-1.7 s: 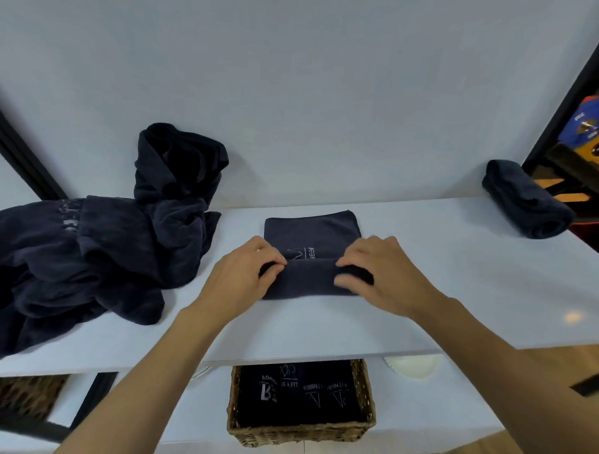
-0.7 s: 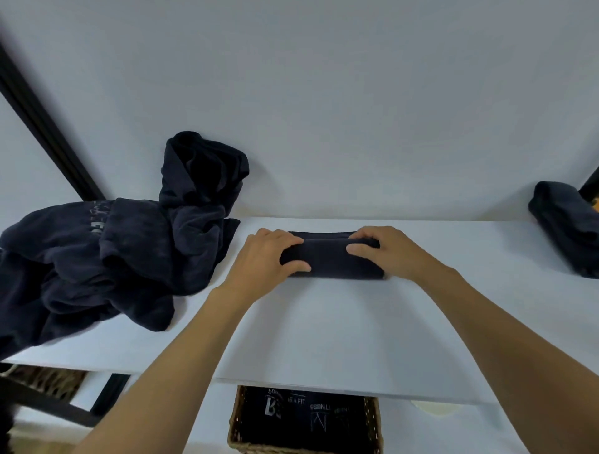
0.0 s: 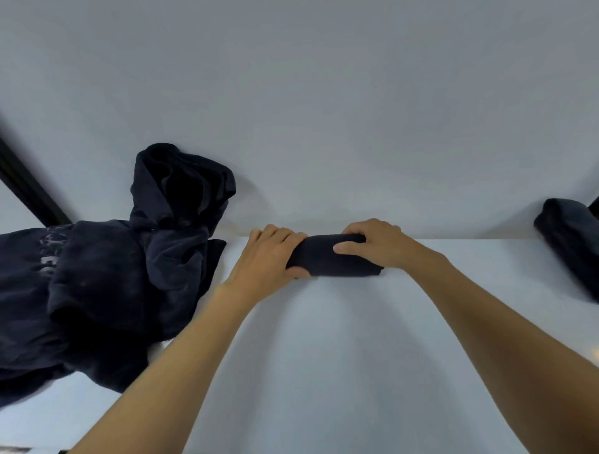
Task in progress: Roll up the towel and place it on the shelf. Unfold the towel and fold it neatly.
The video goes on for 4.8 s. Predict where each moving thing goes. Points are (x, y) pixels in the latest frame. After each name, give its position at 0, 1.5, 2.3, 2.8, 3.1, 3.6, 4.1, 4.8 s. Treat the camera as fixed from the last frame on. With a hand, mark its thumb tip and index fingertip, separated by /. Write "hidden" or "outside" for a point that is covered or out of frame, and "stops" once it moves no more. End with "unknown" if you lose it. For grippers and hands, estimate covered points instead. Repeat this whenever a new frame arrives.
navy towel: (332, 256) (544, 229) hidden hidden hidden (538, 252) stops
navy towel: (182, 190) (182, 190) (182, 190) (182, 190) (169, 187) (234, 175) (377, 151) (306, 186)
left hand: (308, 269)/(304, 237) (538, 252)/(535, 238) (207, 235)/(207, 216) (183, 186)/(165, 181) (219, 169)/(227, 164) (240, 55)/(227, 76) outside outside
right hand: (333, 242)/(338, 242) (552, 265)/(563, 268) (222, 241)/(218, 217) (215, 189)/(227, 178) (235, 183)/(249, 181) (245, 42)/(252, 45) (439, 4)/(405, 4) outside

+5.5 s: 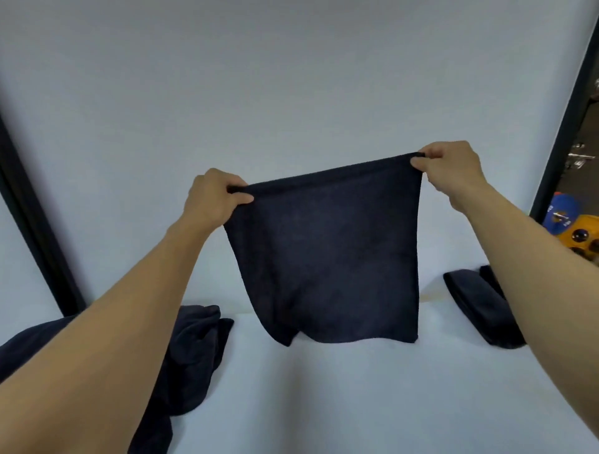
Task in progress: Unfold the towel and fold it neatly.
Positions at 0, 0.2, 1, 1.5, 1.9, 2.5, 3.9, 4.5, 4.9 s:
navy towel: (329, 255) (322, 217) (325, 429) (323, 373) (321, 362) (312, 362) (344, 396) (343, 403) (337, 398)
left hand: (248, 196)/(249, 196) (238, 146)/(245, 146) outside (241, 326)/(247, 321) (247, 323)/(248, 320) (284, 365)/(270, 338) outside outside/(324, 448) (295, 431)/(305, 430)
right hand: (416, 157)/(412, 159) (414, 136)/(411, 136) outside (409, 320)/(411, 328) (389, 319)/(393, 323) (342, 329)/(347, 320) outside/(352, 431) (377, 436)/(367, 425) (390, 450)/(380, 451)

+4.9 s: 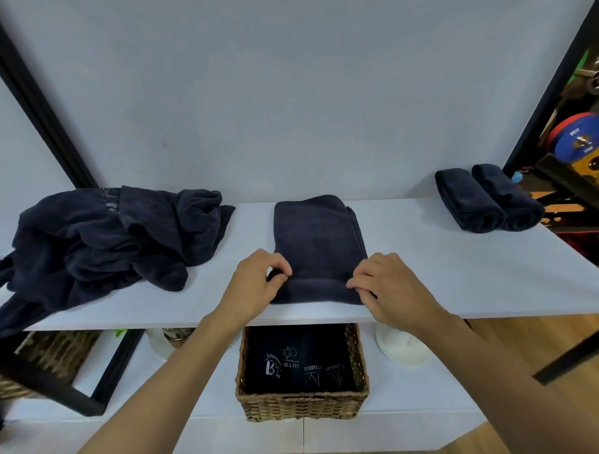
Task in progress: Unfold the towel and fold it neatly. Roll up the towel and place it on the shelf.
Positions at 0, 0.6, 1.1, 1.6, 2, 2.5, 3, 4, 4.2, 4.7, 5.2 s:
navy towel: (318, 250) (322, 253) (322, 248) (320, 246) (322, 243) (317, 232) (312, 221) (313, 197) (333, 209) (412, 186) (433, 180)
left hand: (284, 274)/(292, 272) (283, 272)/(296, 269) (284, 291)/(283, 271) (287, 249)/(291, 245) (293, 277)/(283, 253) (300, 237)/(295, 234) (302, 215)/(297, 224) (312, 201)/(306, 195) (338, 212)/(325, 190) (418, 202)/(420, 189) (433, 199)/(419, 183)
right hand: (357, 286)/(350, 289) (354, 268)/(348, 267) (349, 281)/(345, 264) (357, 252)/(349, 250) (350, 252)/(345, 243) (336, 243)/(333, 231) (327, 239)/(325, 223) (317, 208)/(327, 201) (336, 207)/(344, 213) (426, 195)/(421, 196) (440, 196)/(439, 192)

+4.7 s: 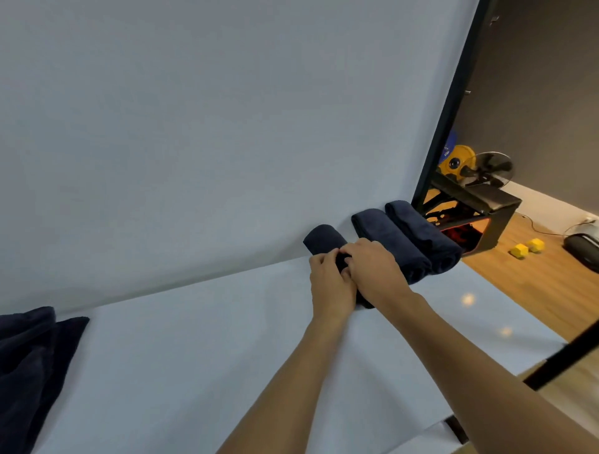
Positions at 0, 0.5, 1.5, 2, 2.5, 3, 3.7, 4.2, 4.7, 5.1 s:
navy towel: (334, 255) (351, 244) hidden hidden hidden (363, 261) stops
navy towel: (23, 360) (23, 360) (28, 332) (14, 329) (176, 282) (149, 219) (258, 291) (216, 216) (145, 22) outside
left hand: (343, 266)/(341, 248) (357, 255)/(338, 236) outside outside outside outside (225, 129)/(212, 149) outside unknown
right hand: (350, 256)/(344, 254) (365, 253)/(361, 246) outside outside outside (274, 199)/(302, 223) (246, 263)/(227, 230) (315, 95)/(314, 104) unknown

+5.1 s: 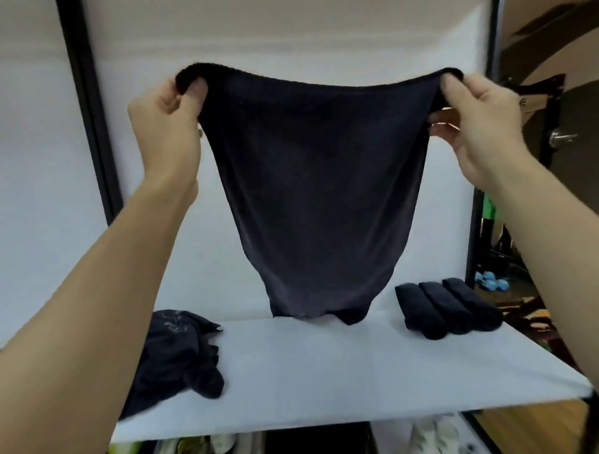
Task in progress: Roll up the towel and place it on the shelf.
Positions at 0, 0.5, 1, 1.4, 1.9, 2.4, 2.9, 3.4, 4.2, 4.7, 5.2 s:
navy towel: (318, 192) (318, 409) (319, 357) (318, 359) (312, 357) (313, 358) (308, 365) (309, 373) (311, 376) (318, 301) (312, 221)
left hand: (203, 82)/(212, 84) (234, 352)/(233, 370) (263, 292)/(263, 297) (273, 332)/(262, 319) (248, 394)/(245, 385) (245, 395)/(249, 394) (233, 378)/(233, 390) (229, 386)/(230, 396) (222, 406)/(220, 405) (260, 275)/(263, 268) (242, 184)/(244, 184)
right hand: (441, 77)/(432, 83) (400, 356)/(414, 375) (368, 296)/(377, 302) (366, 324)/(370, 318) (382, 378)/(384, 374) (377, 381)/(381, 378) (373, 382)/(377, 388) (377, 404)/(374, 397) (402, 398)/(406, 407) (374, 256)/(367, 258) (381, 181)/(375, 179)

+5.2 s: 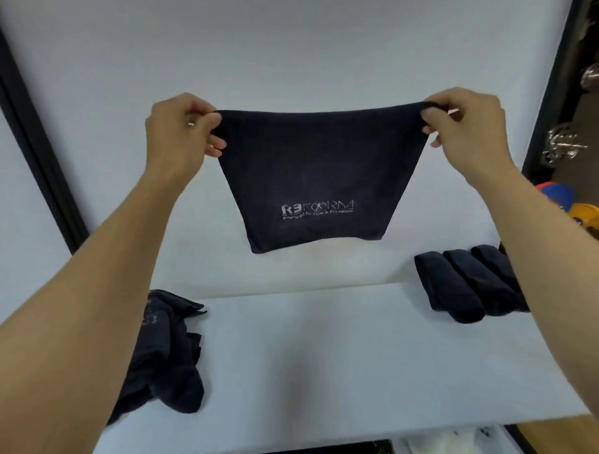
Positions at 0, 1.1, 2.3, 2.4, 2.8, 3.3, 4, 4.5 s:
navy towel: (320, 175) (321, 335) (302, 349) (300, 354) (292, 361) (290, 366) (289, 354) (289, 348)
left hand: (210, 116)/(215, 116) (241, 298)/(255, 296) (244, 337)/(258, 339) (292, 384)/(298, 376) (273, 452)/(275, 430) (258, 400)/(259, 392) (253, 381)/(267, 375) (259, 395)/(260, 380)
right hand: (432, 110)/(421, 106) (377, 290)/(376, 292) (348, 351)/(350, 334) (341, 377)/(343, 353) outside/(318, 417) (326, 392)/(318, 384) (320, 366)/(315, 363) (318, 375)/(313, 364)

